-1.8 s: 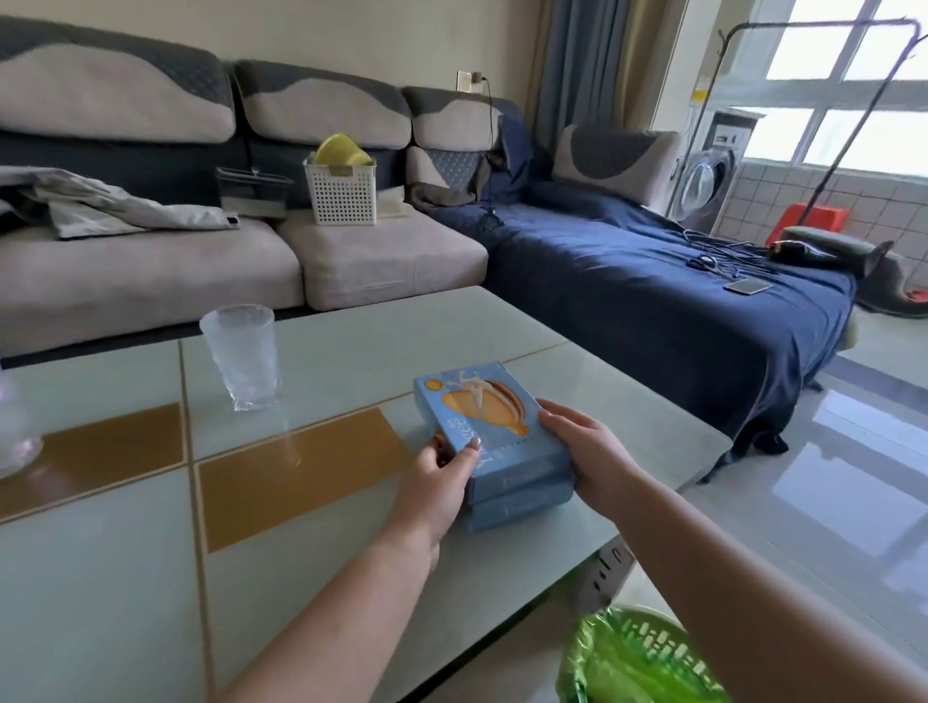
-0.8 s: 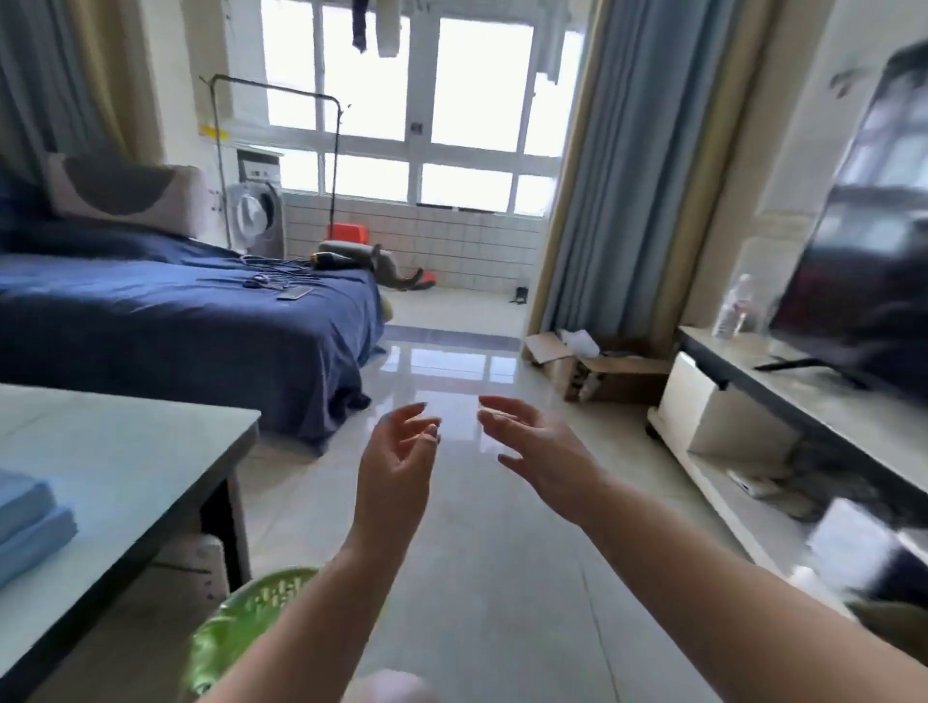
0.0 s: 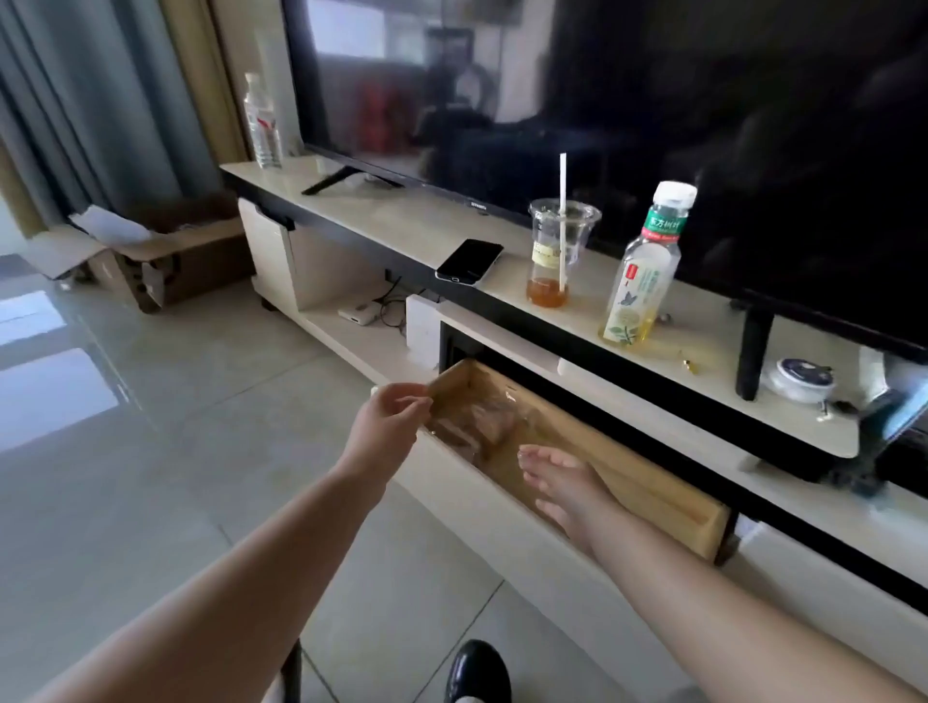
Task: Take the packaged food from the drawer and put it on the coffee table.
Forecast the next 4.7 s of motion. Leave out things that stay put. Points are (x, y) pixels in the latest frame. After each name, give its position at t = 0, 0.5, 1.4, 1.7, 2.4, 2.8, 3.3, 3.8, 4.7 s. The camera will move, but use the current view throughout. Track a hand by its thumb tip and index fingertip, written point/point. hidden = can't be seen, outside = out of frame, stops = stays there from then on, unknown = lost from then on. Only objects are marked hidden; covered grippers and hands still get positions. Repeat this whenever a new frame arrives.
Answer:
clear plastic bag of food: (476, 426) (476, 426) (466, 399) (460, 391) outside hidden hidden hidden hidden
left hand: (427, 400)/(432, 391) (464, 387)/(460, 379) (471, 386)/(454, 397) (462, 374)/(450, 391) outside unknown
right hand: (514, 458)/(513, 454) (505, 435)/(520, 439) (487, 417)/(485, 417) (490, 408)/(480, 411) (19, 644)/(6, 630) unknown

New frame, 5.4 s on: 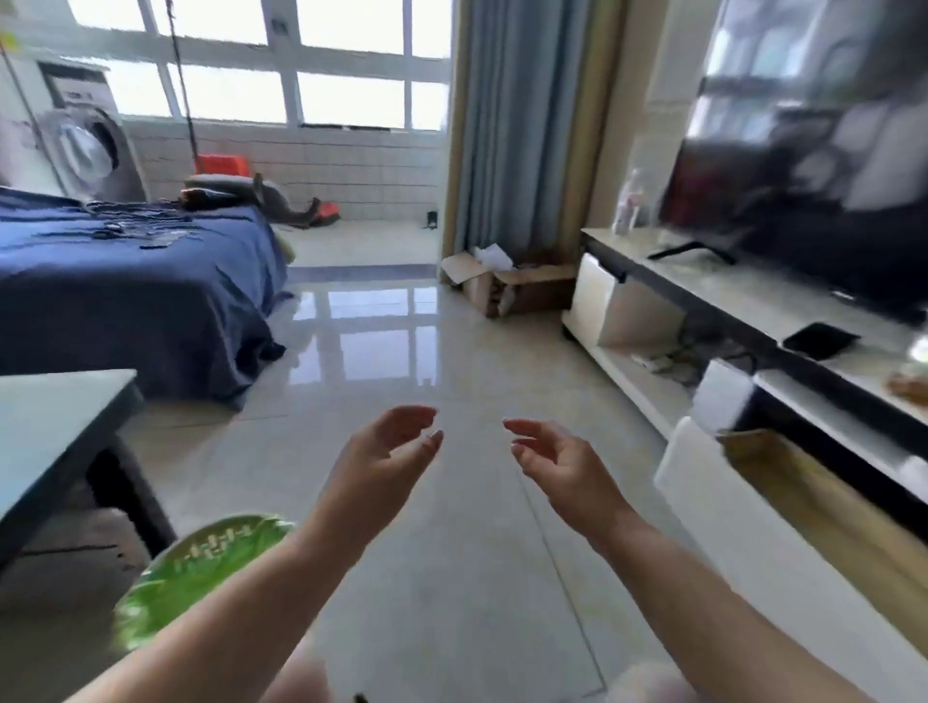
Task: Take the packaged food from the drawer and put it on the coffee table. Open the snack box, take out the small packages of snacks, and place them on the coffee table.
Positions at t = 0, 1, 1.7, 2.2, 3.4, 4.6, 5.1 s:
wooden drawer with white front: (805, 544) (805, 544) (891, 549) (896, 551) hidden hidden hidden
left hand: (459, 438)/(450, 418) (856, 556)/(821, 564) outside/(894, 538) outside/(915, 531) (178, 445)/(181, 425) outside outside
right hand: (512, 448)/(499, 424) outside/(924, 650) outside outside (346, 390)/(330, 369) outside outside

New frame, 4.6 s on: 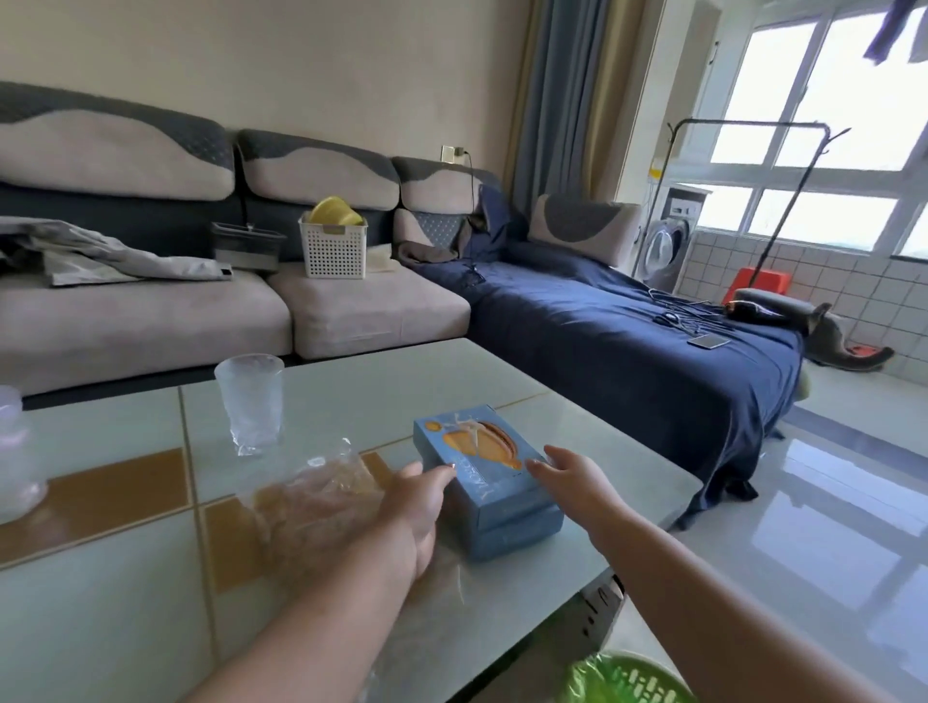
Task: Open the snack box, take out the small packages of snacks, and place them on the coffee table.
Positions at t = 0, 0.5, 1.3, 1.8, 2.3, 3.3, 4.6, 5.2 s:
light blue snack box: (486, 461) (451, 404) (111, 541) (51, 410) outside (229, 520) (449, 529) (436, 539)
bunch of dark purple snack packets: hidden hidden hidden hidden outside outside (396, 555) (381, 571)
left hand: (453, 472)/(462, 471) (419, 414)/(413, 380) outside outside/(52, 386) outside/(101, 444) (96, 506)/(118, 492) (420, 552)/(404, 466) (403, 553)/(391, 492)
right hand: (526, 457)/(541, 440) (501, 421)/(509, 409) (201, 548)/(354, 464) (145, 498)/(123, 384) (91, 401)/(101, 411) (275, 510)/(310, 483) (451, 562)/(486, 546) (436, 570)/(479, 531)

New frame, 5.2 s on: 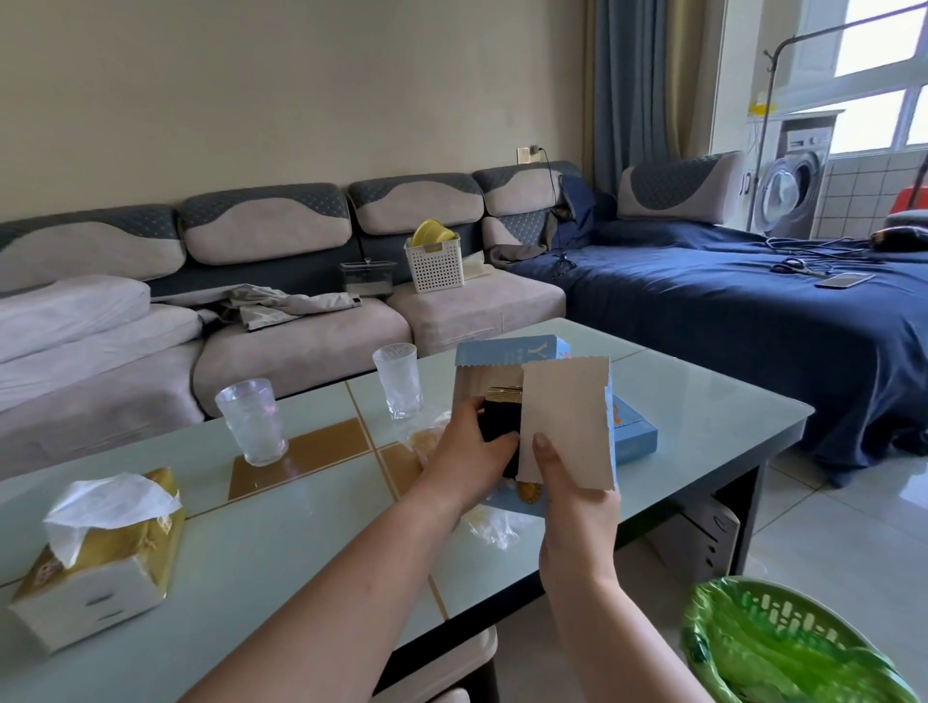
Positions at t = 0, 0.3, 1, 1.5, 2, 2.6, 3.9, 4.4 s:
light blue snack box: (536, 417) (505, 423) (437, 476) (407, 482) (407, 479) (463, 451) (533, 421) (632, 409)
bunch of dark purple snack packets: (500, 417) (470, 432) (373, 464) (267, 501) (282, 501) stops
left hand: (516, 428)/(504, 397) (489, 428)/(446, 385) (373, 448)/(338, 440) (278, 485)/(254, 481) (280, 480)/(229, 470) (374, 442)/(373, 442) (479, 430)/(483, 409) (580, 399)/(586, 399)
right hand: (538, 434)/(568, 416) (513, 437)/(542, 414) (453, 472)/(472, 460) (434, 470)/(444, 471) (431, 465)/(453, 453) (495, 435)/(507, 426) (565, 452)/(565, 416) (685, 436)/(692, 407)

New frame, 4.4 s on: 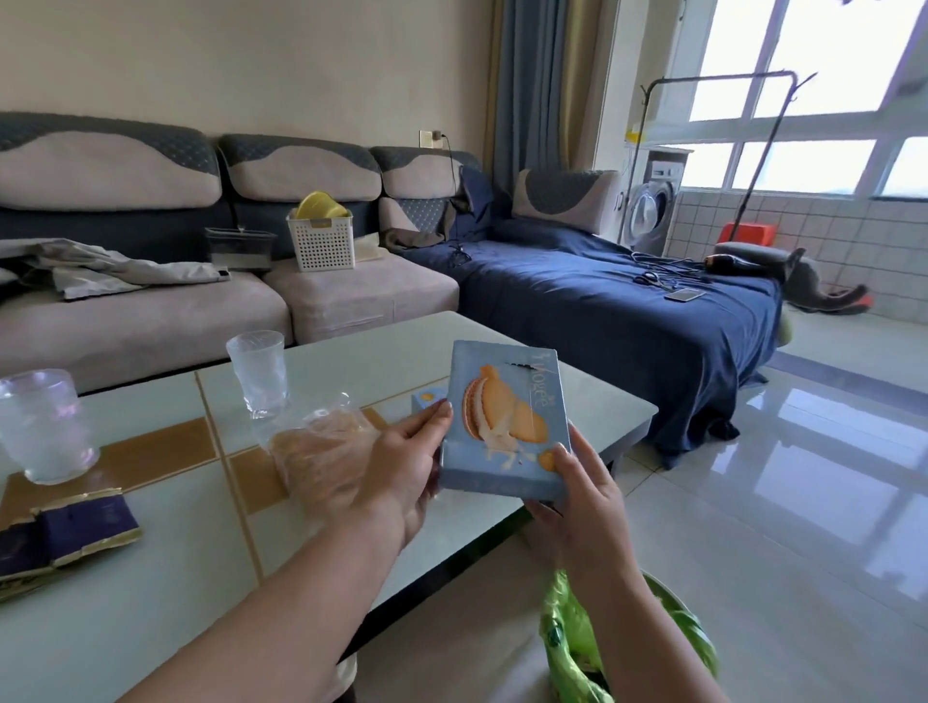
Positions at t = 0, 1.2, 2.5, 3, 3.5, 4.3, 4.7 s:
light blue snack box: (505, 417) (620, 403) stops
light blue snack box: (428, 401) (428, 401) (466, 342) (450, 331) (459, 343) (452, 389) (485, 427)
left hand: (454, 406)/(461, 406) (529, 346)/(537, 346) (400, 302)/(398, 296) (401, 355)/(401, 345) (392, 315)/(415, 335) (451, 404)/(436, 395) (438, 413)/(448, 405)
right hand: (552, 445)/(560, 415) (605, 368)/(618, 354) (510, 349)/(508, 347) (506, 342)/(545, 352) (489, 391)/(495, 332) (558, 366)/(573, 333) (541, 428)/(530, 432)

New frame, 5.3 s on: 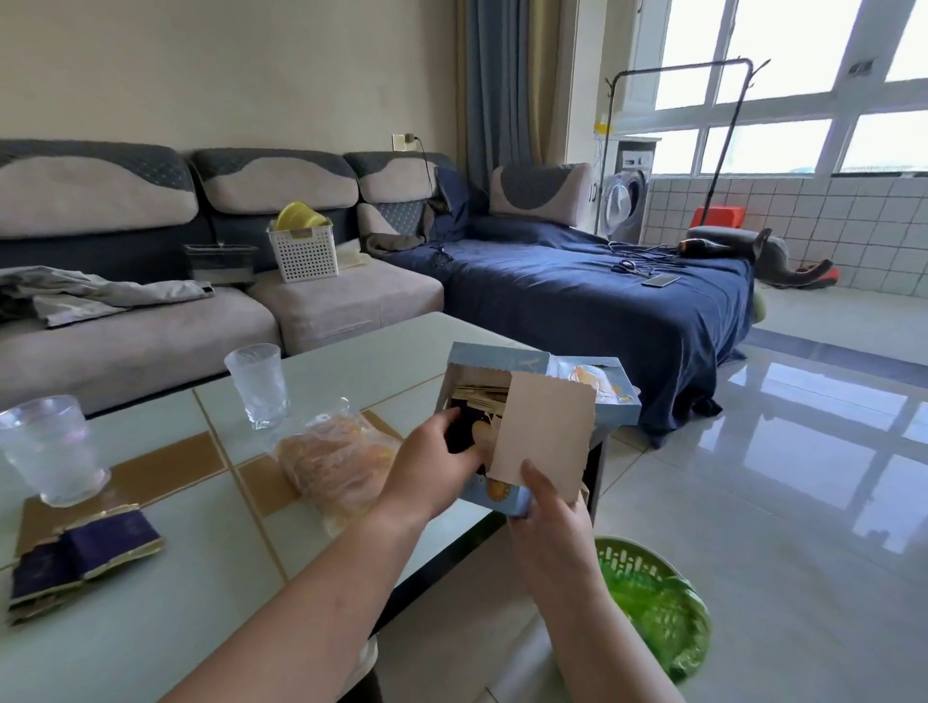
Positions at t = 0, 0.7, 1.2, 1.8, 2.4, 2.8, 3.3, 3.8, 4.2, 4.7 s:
light blue snack box: (508, 428) (516, 427) (374, 435) (195, 463) (283, 462) (293, 468) (359, 440) (472, 423) (533, 422) (591, 354)
bunch of dark purple snack packets: (474, 420) (486, 422) (337, 432) (102, 477) (186, 519) (209, 513) (180, 520) (180, 520) (180, 520) hidden
left hand: (485, 432)/(480, 404) (504, 429)/(493, 414) (375, 435)/(363, 418) (103, 445)/(67, 455) (160, 490)/(102, 476) (181, 487)/(134, 479) (292, 449)/(300, 443) (405, 413)/(435, 406) (481, 425)/(503, 415) (552, 353)/(553, 332)
right hand: (522, 464)/(526, 438) (529, 469)/(533, 436) (390, 462)/(417, 430) (228, 476)/(242, 451) (307, 468)/(327, 450) (323, 476)/(336, 461) (393, 448)/(396, 444) (478, 470)/(484, 428) (539, 466)/(547, 428) (610, 369)/(614, 351)

